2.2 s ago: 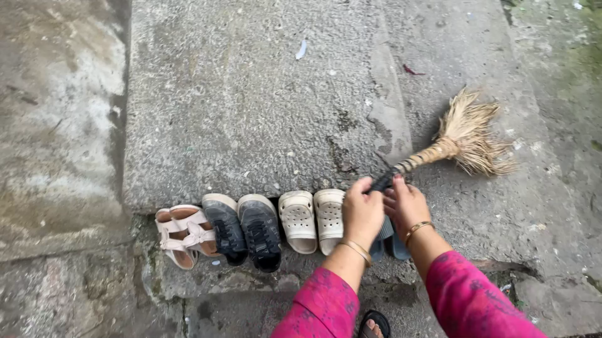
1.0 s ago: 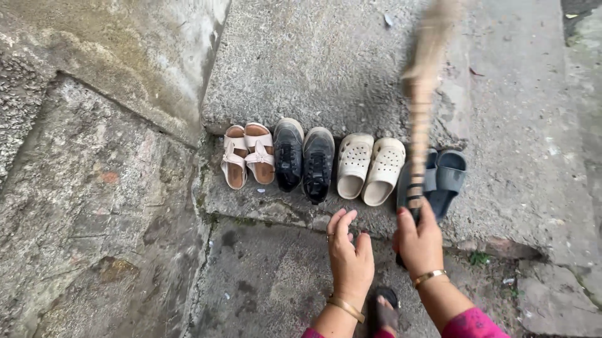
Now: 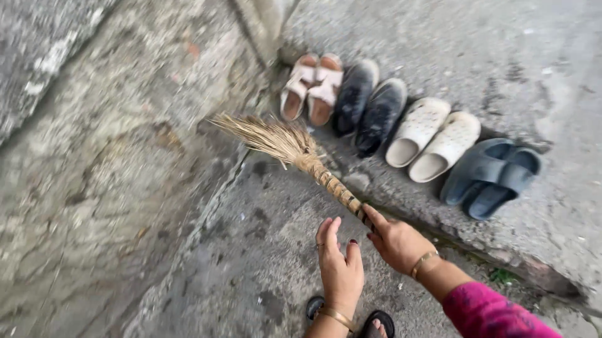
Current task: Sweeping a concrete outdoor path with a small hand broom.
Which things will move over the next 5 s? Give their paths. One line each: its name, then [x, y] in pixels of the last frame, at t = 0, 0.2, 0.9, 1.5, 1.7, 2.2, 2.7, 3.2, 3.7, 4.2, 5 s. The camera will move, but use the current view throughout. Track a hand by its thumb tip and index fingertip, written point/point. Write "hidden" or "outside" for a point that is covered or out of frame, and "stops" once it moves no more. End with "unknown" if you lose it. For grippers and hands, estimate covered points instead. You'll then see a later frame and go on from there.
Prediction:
small straw hand broom: [307, 163] [292, 184] [269, 223] [253, 202] [258, 250] [231, 280] [211, 315] outside outside outside outside
left hand: [352, 242]/[337, 219] [320, 254]/[299, 232] [279, 272]/[264, 255] [269, 263]/[249, 255] [265, 272]/[243, 266] [229, 316]/[204, 318] outside outside outside outside outside
right hand: [370, 236]/[368, 202] [348, 236]/[335, 205] [339, 235]/[327, 224] [309, 219]/[293, 206] [314, 247]/[295, 240] [282, 274]/[266, 272] [259, 303]/[242, 298] [227, 324]/[217, 323] [218, 330]/[203, 330] outside outside

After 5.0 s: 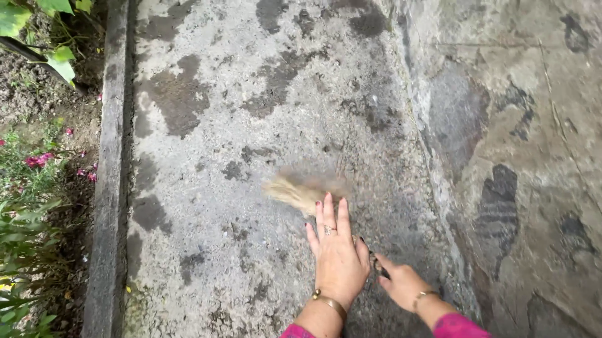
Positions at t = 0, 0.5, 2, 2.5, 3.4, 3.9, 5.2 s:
small straw hand broom: [325, 208] [335, 188] [398, 90] [361, 53] [303, 51] [326, 30] outside
left hand: [357, 243]/[339, 200] [333, 219]/[313, 181] [347, 107]/[324, 81] [334, 72]/[314, 47] [333, 27]/[314, 8] outside outside
right hand: [381, 279]/[379, 252] [368, 243]/[373, 223] [398, 148]/[413, 131] [392, 121]/[399, 100] [347, 81]/[343, 67] [355, 59]/[354, 48] outside

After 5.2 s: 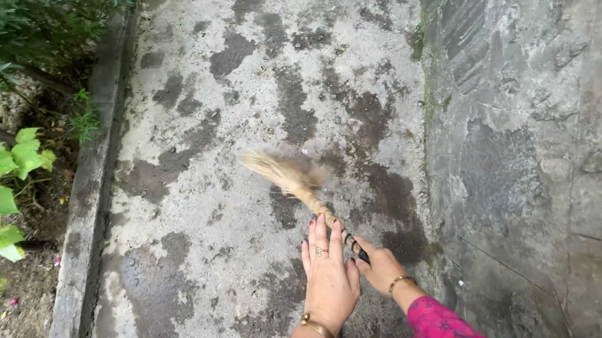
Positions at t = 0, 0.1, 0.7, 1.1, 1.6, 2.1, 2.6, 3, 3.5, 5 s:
small straw hand broom: [304, 193] [303, 183] [315, 138] [355, 129] [401, 101] [407, 54] [372, 8] [318, 32] [362, 2] outside
left hand: [349, 263]/[333, 223] [350, 260]/[333, 221] [371, 192]/[351, 156] [381, 156]/[359, 122] [355, 120]/[335, 89] [334, 71]/[317, 45] [345, 35]/[327, 10] outside outside outside
right hand: [358, 261]/[358, 236] [367, 260]/[366, 233] [385, 209]/[382, 184] [384, 181]/[387, 164] [393, 151]/[404, 142] [400, 119]/[414, 105] [387, 80]/[393, 63] [365, 67]/[359, 55] [379, 42]/[381, 31] outside

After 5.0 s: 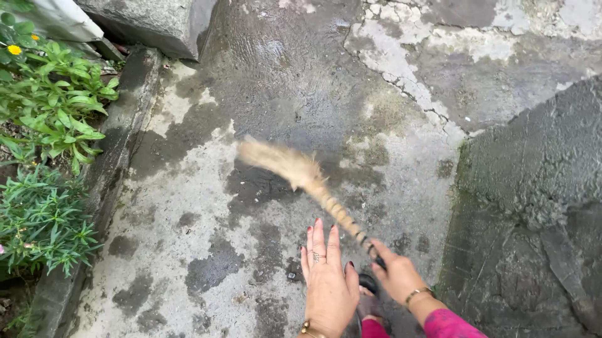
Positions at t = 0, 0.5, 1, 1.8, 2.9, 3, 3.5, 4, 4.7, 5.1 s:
small straw hand broom: [316, 189] [340, 164] [362, 133] [240, 190] [210, 92] [189, 126] [194, 169] [161, 258] [237, 296] outside
left hand: [348, 266]/[330, 229] [337, 237]/[313, 204] [314, 219]/[285, 190] [233, 239]/[199, 219] [194, 196]/[158, 196] [195, 204]/[158, 206] [187, 265]/[150, 279] outside outside outside
right hand: [371, 267]/[370, 239] [361, 225]/[364, 205] [369, 184]/[380, 166] [293, 219]/[289, 199] [243, 116]/[241, 100] [236, 141]/[230, 128] [249, 189]/[236, 172] [249, 247]/[231, 232] [275, 309]/[273, 292] outside

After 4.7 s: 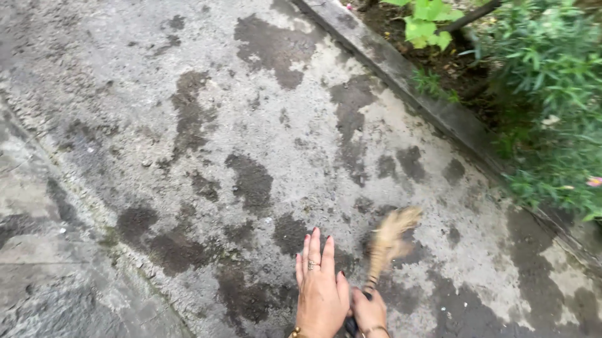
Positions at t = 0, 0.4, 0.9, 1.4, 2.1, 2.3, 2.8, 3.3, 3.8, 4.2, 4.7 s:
small straw hand broom: [379, 255] [354, 182] [336, 148] [329, 125] [408, 126] [391, 133] [382, 117] [373, 99] [348, 177] [302, 67] [296, 112]
left hand: [341, 274]/[327, 238] [315, 272]/[299, 236] [293, 257]/[275, 226] [320, 241]/[300, 211] [363, 187]/[334, 164] [364, 175]/[337, 155] [363, 133]/[338, 115] [368, 106]/[339, 92] [389, 114]/[355, 106] [384, 127]/[349, 122] [376, 139]/[342, 137]
right hand: [354, 284]/[363, 284] [342, 260]/[344, 261] [336, 225]/[340, 216] [353, 194]/[353, 183] [402, 184]/[409, 178] [382, 157]/[386, 159] [374, 138]/[377, 141] [368, 122]/[370, 125] [410, 136]/[394, 134] [367, 95]/[354, 86] [349, 105]/[342, 102]

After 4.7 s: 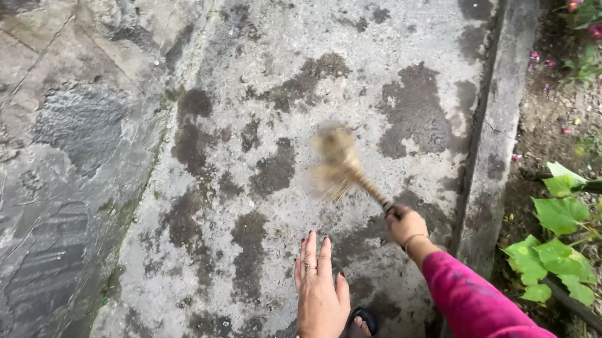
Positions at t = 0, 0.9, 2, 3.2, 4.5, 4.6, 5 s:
small straw hand broom: [353, 172] [301, 156] [323, 117] [262, 109] [236, 37] [274, 16] [243, 74]
left hand: [339, 275]/[323, 240] [296, 243]/[278, 211] [235, 185]/[225, 155] [242, 116]/[228, 89] [192, 54]/[191, 33] [193, 52]/[193, 31] [203, 39]/[204, 19]
right hand: [389, 218]/[389, 209] [335, 240]/[340, 216] [328, 172]/[338, 163] [297, 137]/[298, 137] [254, 73]/[260, 69] [272, 62]/[280, 58] [276, 110]/[282, 102]

